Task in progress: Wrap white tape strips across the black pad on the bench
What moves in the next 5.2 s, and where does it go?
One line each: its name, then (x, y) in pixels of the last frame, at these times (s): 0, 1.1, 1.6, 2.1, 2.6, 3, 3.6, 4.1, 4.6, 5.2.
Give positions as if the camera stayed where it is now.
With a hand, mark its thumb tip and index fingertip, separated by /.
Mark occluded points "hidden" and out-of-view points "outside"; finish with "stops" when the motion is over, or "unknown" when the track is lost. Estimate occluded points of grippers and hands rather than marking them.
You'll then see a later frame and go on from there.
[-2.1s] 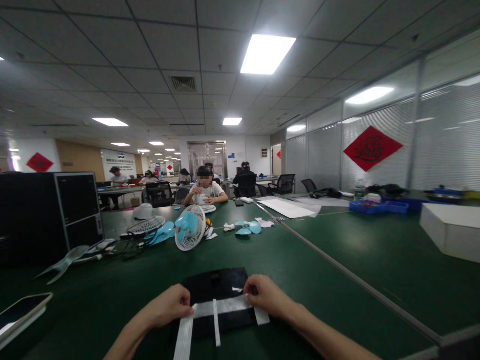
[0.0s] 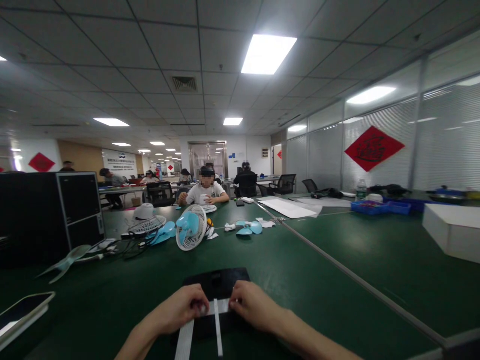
black rectangular pad: (218, 302) (218, 302) (218, 301) (217, 303) (292, 256) (314, 259) (320, 263) (325, 261) stops
E-shaped white tape strips: (217, 307) (216, 306) (217, 306) (217, 308) (285, 250) (307, 253) stops
left hand: (197, 312)/(208, 313) (186, 315)/(182, 305) (171, 292)/(170, 294) (159, 287)/(158, 287) stops
right hand: (234, 305)/(230, 311) (254, 299)/(241, 299) (226, 284)/(218, 275) (219, 279)/(217, 273) (296, 241)/(296, 243) (326, 248)/(327, 252) (326, 250)/(335, 259) (328, 266)/(335, 267) (324, 269)/(332, 270) (330, 269)/(336, 272)

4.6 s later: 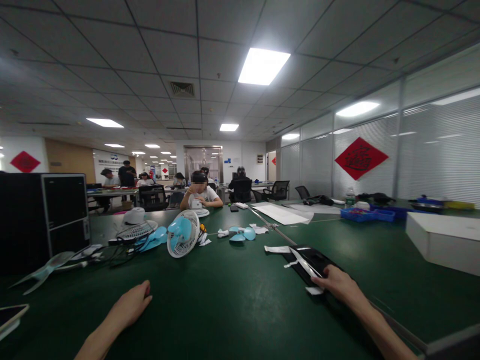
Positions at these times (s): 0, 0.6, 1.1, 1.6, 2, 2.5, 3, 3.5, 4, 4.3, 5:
black rectangular pad: (315, 269) (315, 269) (315, 269) (315, 269) (314, 267) (316, 254) (245, 277) (211, 304) (209, 304) stops
E-shaped white tape strips: (301, 261) (302, 261) (296, 256) (272, 272) stops
left hand: (148, 297)/(147, 297) (149, 297)/(148, 297) (150, 297)/(148, 297) (150, 297)/(149, 297) (150, 297)/(149, 297) (150, 297)/(150, 297) (150, 297)/(150, 296) (165, 291)/(165, 291) (182, 300)/(180, 277) (188, 299)/(186, 278) (186, 297)/(183, 277)
right hand: (314, 276)/(322, 276) (320, 276)/(326, 278) (307, 261)/(309, 266) (291, 286)/(288, 285) (313, 255)/(315, 255) (327, 245)/(329, 248) (249, 256)/(247, 254) (212, 283)/(210, 279) (225, 279)/(220, 267) (276, 283)/(274, 274) (292, 286)/(287, 291)

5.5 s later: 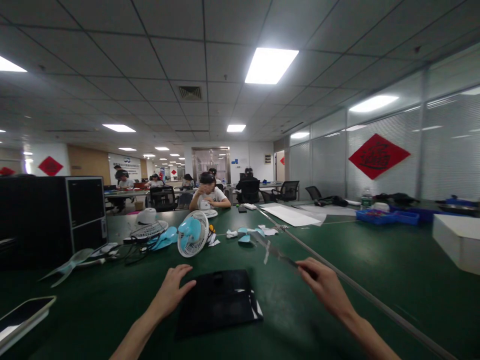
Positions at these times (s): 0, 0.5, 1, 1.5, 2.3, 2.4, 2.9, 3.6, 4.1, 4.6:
E-shaped white tape strips: (270, 249) (222, 280) (216, 303) stops
left hand: (194, 280)/(193, 268) (197, 277)/(198, 290) (198, 302)/(186, 314) (199, 304)/(186, 317) (195, 308)/(202, 305) (197, 309)/(211, 311) (198, 308)/(211, 315) (198, 310)/(210, 315) (199, 309)/(209, 313) (189, 312)/(193, 312)
right hand: (298, 267)/(293, 269) (258, 278)/(254, 281) (250, 297)/(245, 296) (248, 297)/(245, 295) (247, 300)/(246, 295) (247, 299)/(243, 296) (224, 317)/(215, 320) (218, 333)/(218, 334) (226, 309)/(223, 306) (250, 305)/(244, 304)

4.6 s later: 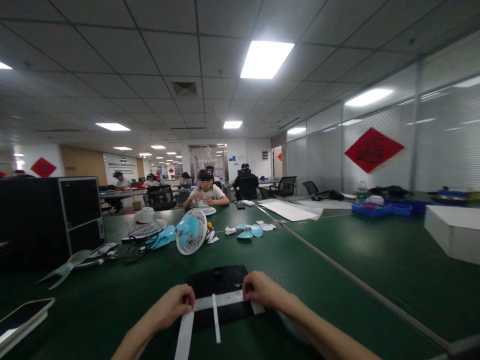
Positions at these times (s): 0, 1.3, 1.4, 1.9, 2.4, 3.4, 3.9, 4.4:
black rectangular pad: (217, 298) (216, 297) (217, 297) (287, 265) (326, 274) (332, 274) stops
E-shaped white tape strips: (215, 301) (214, 300) (216, 301) (277, 254) (313, 267) (314, 266) (309, 259) (281, 257)
left hand: (189, 308)/(194, 308) (146, 288)/(145, 292) stops
right hand: (249, 299)/(243, 298) (219, 279)/(214, 273) (219, 278)/(215, 273) (289, 247)/(287, 247) (332, 259)/(330, 263) (341, 283)/(342, 280) (324, 263)/(321, 266) (301, 264)/(295, 266)

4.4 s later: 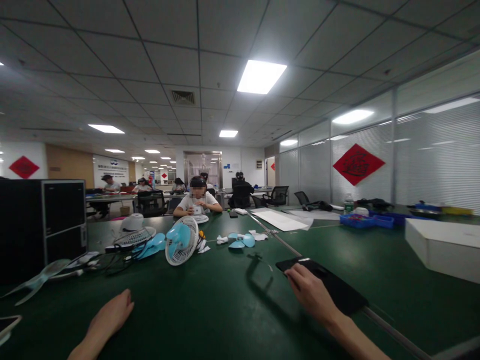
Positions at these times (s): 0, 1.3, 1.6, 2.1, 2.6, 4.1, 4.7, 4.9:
black rectangular pad: (321, 284) (295, 261) (235, 296) (203, 319) stops
E-shaped white tape strips: (271, 268) (268, 286) (268, 286) (268, 286) (268, 286) (217, 275) (197, 313) (199, 316)
left hand: (131, 303)/(129, 307) (131, 302)/(130, 305) (130, 302)/(129, 307) (153, 297)/(153, 299) (177, 309)/(174, 289) (165, 272)/(172, 275) (181, 314)/(171, 324) (182, 318)/(170, 328)
right hand: (290, 275)/(285, 276) (301, 244)/(302, 245) (236, 269)/(235, 268) (201, 289)/(200, 281) (241, 290)/(239, 279) (251, 276)/(249, 281) (231, 305)/(227, 307) (231, 306)/(227, 308)

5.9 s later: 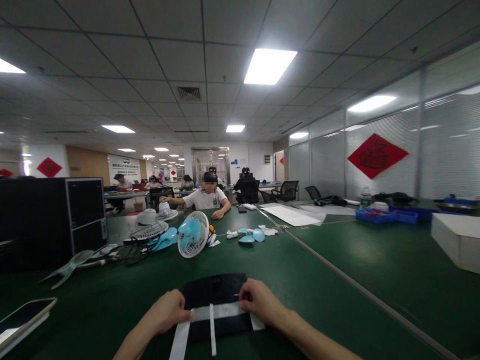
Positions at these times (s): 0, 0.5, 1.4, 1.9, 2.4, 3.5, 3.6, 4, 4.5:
black rectangular pad: (214, 309) (214, 309) (214, 309) (214, 309) (214, 309) (214, 309) (214, 309) (214, 309) (219, 301)
E-shaped white tape strips: (213, 311) (212, 311) (212, 312) (212, 313) (213, 312) (212, 311) (212, 311) (212, 311) (217, 301)
left hand: (191, 315)/(183, 317) (198, 313)/(212, 319) (198, 313)/(210, 318) (190, 318)/(200, 317) (187, 319)/(193, 318) (171, 296)/(169, 300) (159, 291)/(159, 296) (150, 290)/(149, 296) (150, 291)/(149, 295)
right hand: (244, 305)/(241, 302) (233, 309)/(226, 313) (213, 340)/(215, 339) (231, 309)/(227, 313) (251, 307)/(243, 308) (243, 287)/(237, 285) (237, 288)/(231, 282) (219, 286)/(215, 280) (226, 275)/(225, 270)

